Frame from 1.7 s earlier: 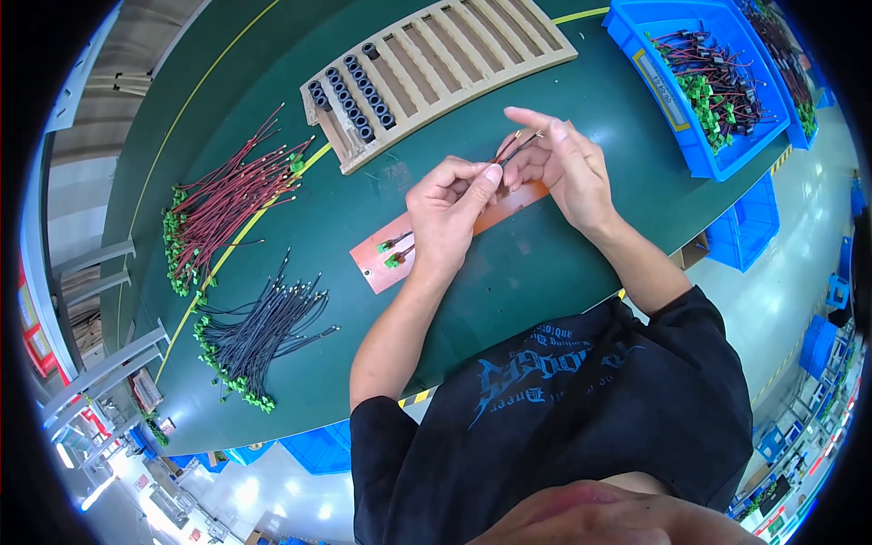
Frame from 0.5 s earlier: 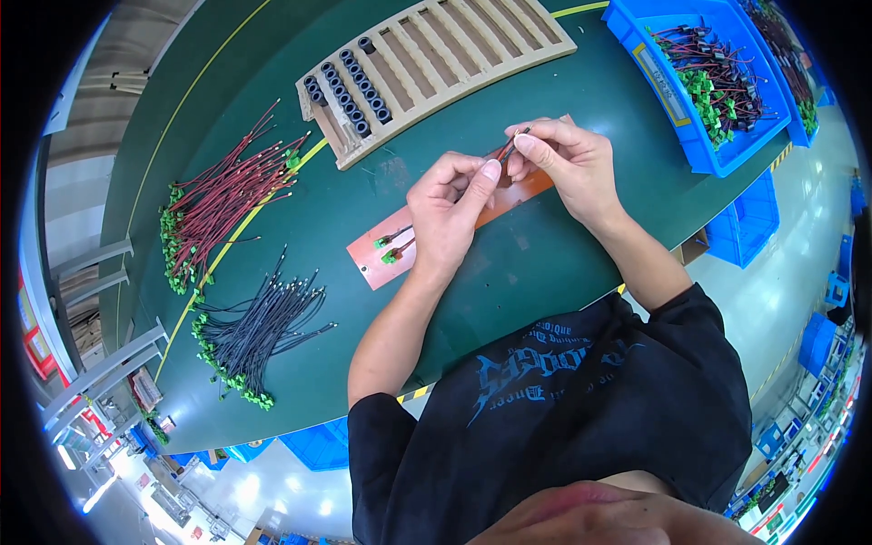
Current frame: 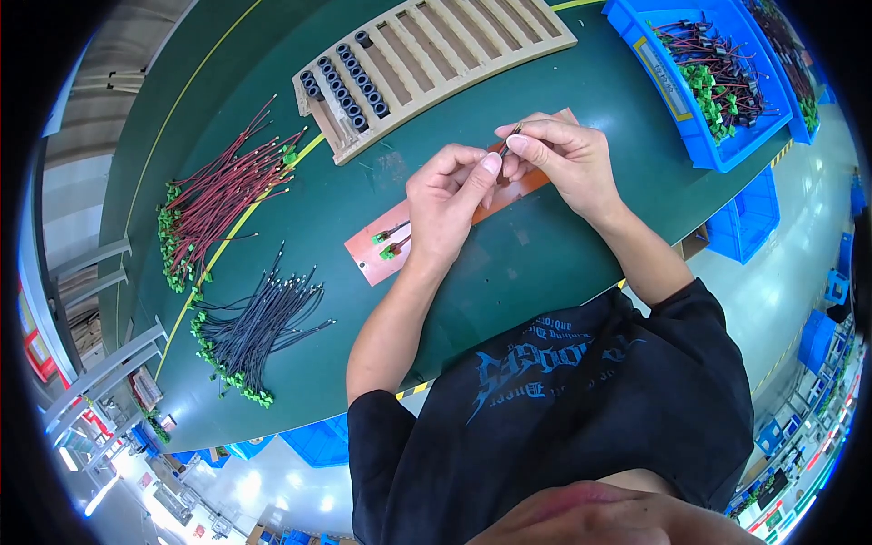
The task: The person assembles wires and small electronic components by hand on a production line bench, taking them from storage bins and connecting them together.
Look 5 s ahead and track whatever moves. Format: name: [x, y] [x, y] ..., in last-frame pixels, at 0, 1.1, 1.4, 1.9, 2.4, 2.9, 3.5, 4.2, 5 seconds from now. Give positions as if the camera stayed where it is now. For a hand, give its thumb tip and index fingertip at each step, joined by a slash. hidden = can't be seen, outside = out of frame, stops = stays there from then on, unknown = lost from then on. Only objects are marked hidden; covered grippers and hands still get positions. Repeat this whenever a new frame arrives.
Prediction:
red and black wire pair with ferrite core and green connectors: [473, 177] [482, 186] [489, 184] [507, 175] [507, 172] [503, 175] [492, 176] [516, 157] [532, 158]
left hand: [495, 161]/[495, 162] [494, 197]/[483, 181] [497, 193]/[487, 182] [513, 184]/[502, 174] [512, 179]/[504, 171] [507, 184]/[497, 176] [499, 185]/[489, 177] [521, 164]/[512, 154] [567, 127]/[560, 112]
right hand: [515, 140]/[501, 137] [534, 155]/[536, 154] [533, 161]/[534, 158] [552, 145]/[564, 145] [556, 137]/[571, 141] [551, 142]/[567, 145] [557, 133]/[571, 136] [572, 113]/[584, 119] [591, 112]/[606, 124]

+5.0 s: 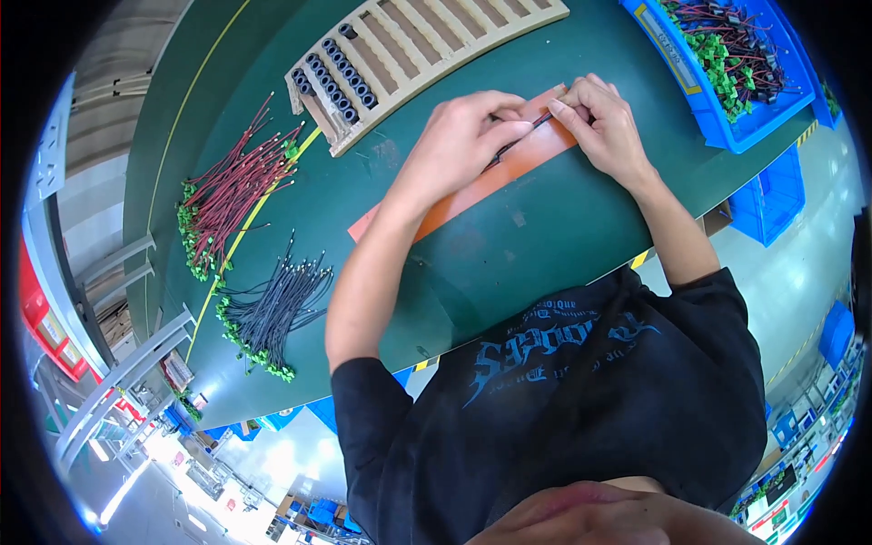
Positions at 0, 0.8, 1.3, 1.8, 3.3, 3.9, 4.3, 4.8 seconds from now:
red and black wire pair with ferrite core and green connectors: [490, 161] [491, 144] [507, 138] [527, 130] [501, 135] [500, 154] [507, 151] [507, 149]
left hand: [522, 128]/[519, 111] [556, 107]/[541, 113] [542, 120]/[528, 133] [565, 104]/[564, 112] [565, 93]/[556, 98] [546, 131]/[535, 139] [544, 129]/[539, 134] [544, 123]/[537, 141]
right hand: [553, 106]/[573, 116] [562, 91]/[576, 98] [677, 41]/[653, 49] [589, 87]/[579, 103] [572, 78]/[585, 86] [562, 112]/[552, 110] [569, 103]/[549, 111] [577, 93]/[545, 100]

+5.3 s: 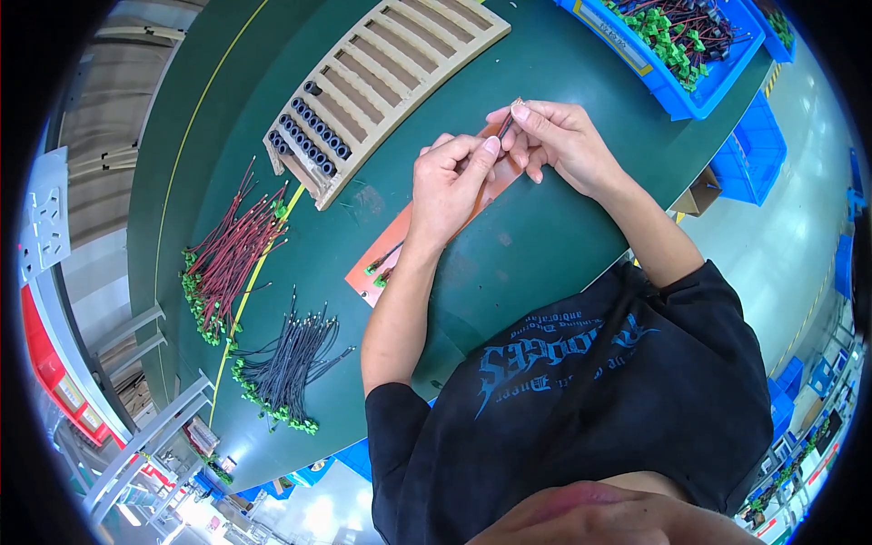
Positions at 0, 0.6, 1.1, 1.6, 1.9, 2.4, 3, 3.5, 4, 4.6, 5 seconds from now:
red and black wire pair with ferrite core and green connectors: [463, 183] [460, 189] [460, 199] [471, 193] [471, 193] [480, 182] [466, 177] [465, 182] [467, 189] [452, 189] [440, 236]

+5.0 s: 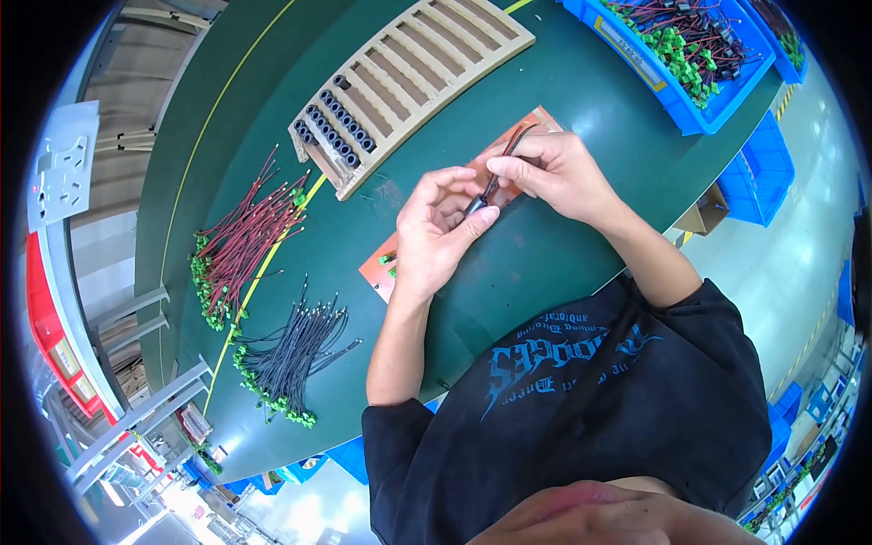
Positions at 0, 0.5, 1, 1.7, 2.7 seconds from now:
red and black wire pair with ferrite core and green connectors: [476, 207] [438, 224] [399, 240] [421, 321] [382, 254]
left hand: [484, 204]/[480, 182] [454, 227]/[451, 200] [384, 225]/[410, 216] [449, 330]/[438, 315] [369, 298]/[355, 271]
right hand: [496, 159]/[490, 168] [479, 121]/[448, 140] [433, 152]/[419, 156] [449, 311]/[478, 311] [396, 225]/[372, 241]

